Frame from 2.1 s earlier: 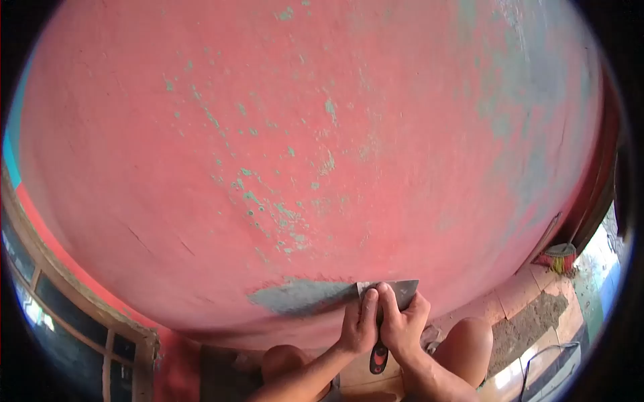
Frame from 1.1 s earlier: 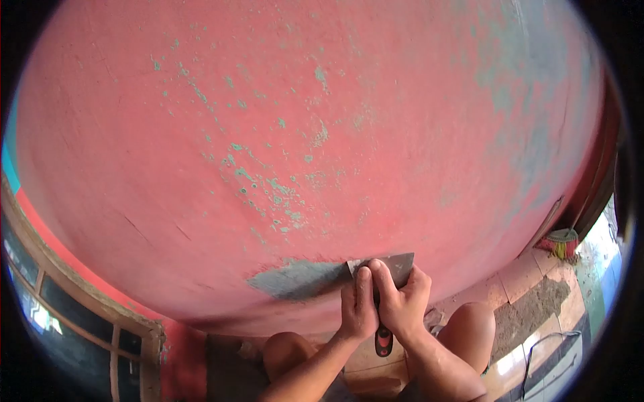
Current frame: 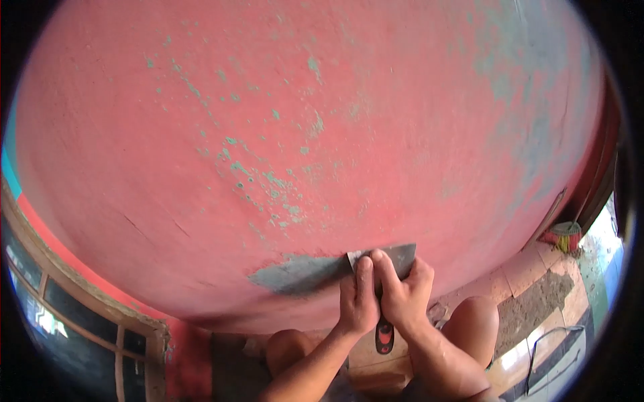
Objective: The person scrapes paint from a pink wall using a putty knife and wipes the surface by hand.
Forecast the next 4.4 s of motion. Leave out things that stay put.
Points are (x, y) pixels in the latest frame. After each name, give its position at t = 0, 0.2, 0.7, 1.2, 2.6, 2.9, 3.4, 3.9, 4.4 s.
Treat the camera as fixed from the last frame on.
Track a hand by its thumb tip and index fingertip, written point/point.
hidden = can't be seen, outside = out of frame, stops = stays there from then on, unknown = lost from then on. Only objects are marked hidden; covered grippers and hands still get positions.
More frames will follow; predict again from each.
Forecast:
putty knife with black and red handle: (381, 281) (389, 294) (377, 289) (382, 289) (375, 288) (373, 288) (377, 291) (378, 291) (369, 286)
left hand: (366, 265)/(379, 271) (373, 275)/(383, 271) (362, 268)/(375, 282) (363, 269)/(383, 269) (356, 268)/(376, 272) (358, 268)/(375, 270) (361, 267)/(380, 277) (361, 271)/(377, 276) (352, 273)/(368, 280)

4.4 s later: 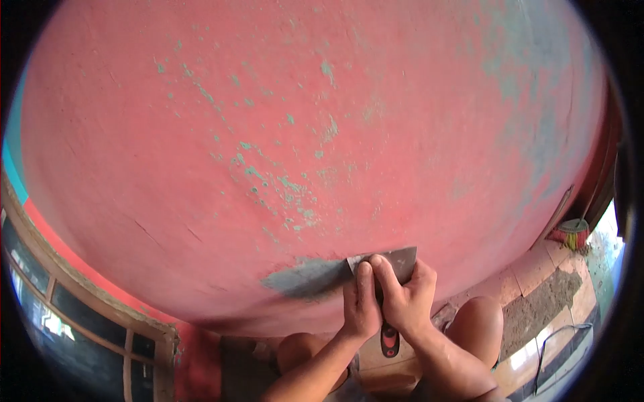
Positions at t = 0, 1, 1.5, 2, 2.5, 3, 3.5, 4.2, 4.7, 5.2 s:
putty knife with black and red handle: (382, 285) (380, 288) (436, 292) (436, 294) (436, 295) (417, 302) (407, 307) (390, 317) (386, 313) (393, 305)
left hand: (366, 273)/(381, 280) (364, 266)/(382, 278) (327, 298)/(309, 285) (396, 319)/(406, 291) (296, 289)/(247, 272) (304, 298)/(251, 281) (369, 330)/(370, 302) (374, 325)/(376, 314) (379, 298)/(386, 296) (383, 294)/(392, 290)
right hand: (382, 264)/(381, 270) (379, 261)/(378, 266) (441, 252)/(434, 258) (444, 255)/(433, 261) (447, 254)/(440, 261) (428, 261)/(422, 270) (417, 266)/(410, 272) (393, 285)/(387, 289) stops

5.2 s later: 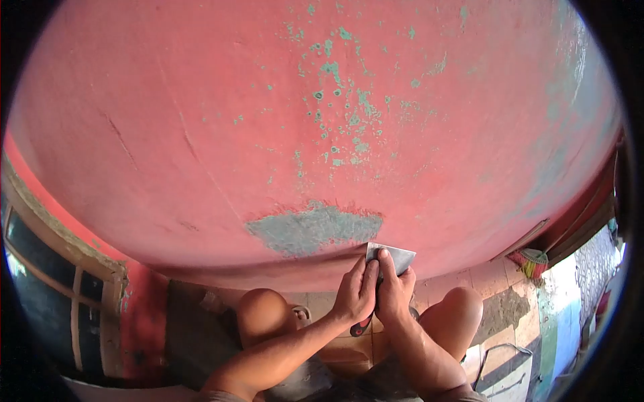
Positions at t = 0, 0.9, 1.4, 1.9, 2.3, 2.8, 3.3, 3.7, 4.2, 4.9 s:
putty knife with black and red handle: (380, 277) (391, 273) stops
right hand: (388, 251)/(379, 258) (394, 245)/(389, 254) (392, 247)/(387, 256) (392, 244)/(389, 254) (390, 251)/(387, 261) (392, 240)/(389, 249) (392, 242)/(389, 252) (392, 248)/(389, 257) (394, 246)/(390, 254) (394, 243)/(389, 251)

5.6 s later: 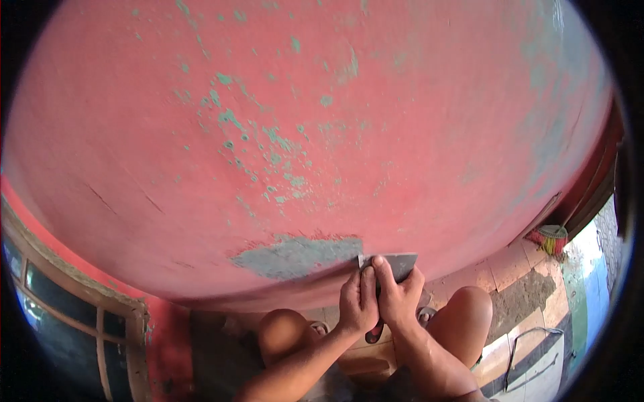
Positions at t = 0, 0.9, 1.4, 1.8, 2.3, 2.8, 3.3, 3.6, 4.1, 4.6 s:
left hand: (369, 271)/(378, 270) (369, 273)/(376, 277) (369, 276)/(377, 276) (368, 273)/(378, 272) (366, 273)/(374, 280) (367, 272)/(375, 274) (366, 275)/(375, 275) (362, 273)/(370, 279) (361, 276)/(371, 277) (376, 291)/(363, 268)
right hand: (380, 257)/(379, 266) (380, 259)/(378, 267) (378, 264)/(380, 273) (379, 261)/(381, 270) (377, 261)/(378, 270) (377, 261)/(378, 269) (377, 263)/(377, 273) stops

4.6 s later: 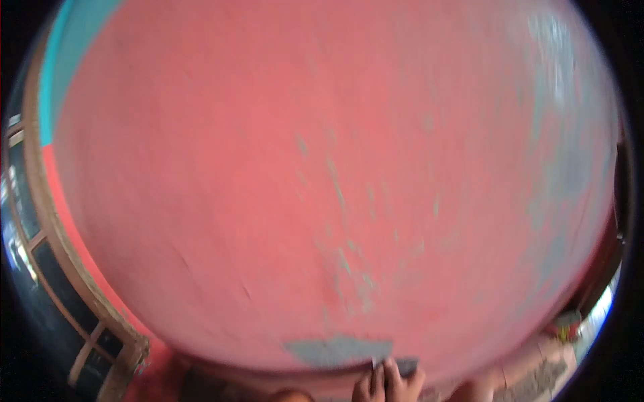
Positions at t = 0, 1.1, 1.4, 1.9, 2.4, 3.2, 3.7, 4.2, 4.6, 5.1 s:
left hand: (391, 380)/(383, 363) (389, 371)/(394, 373) stops

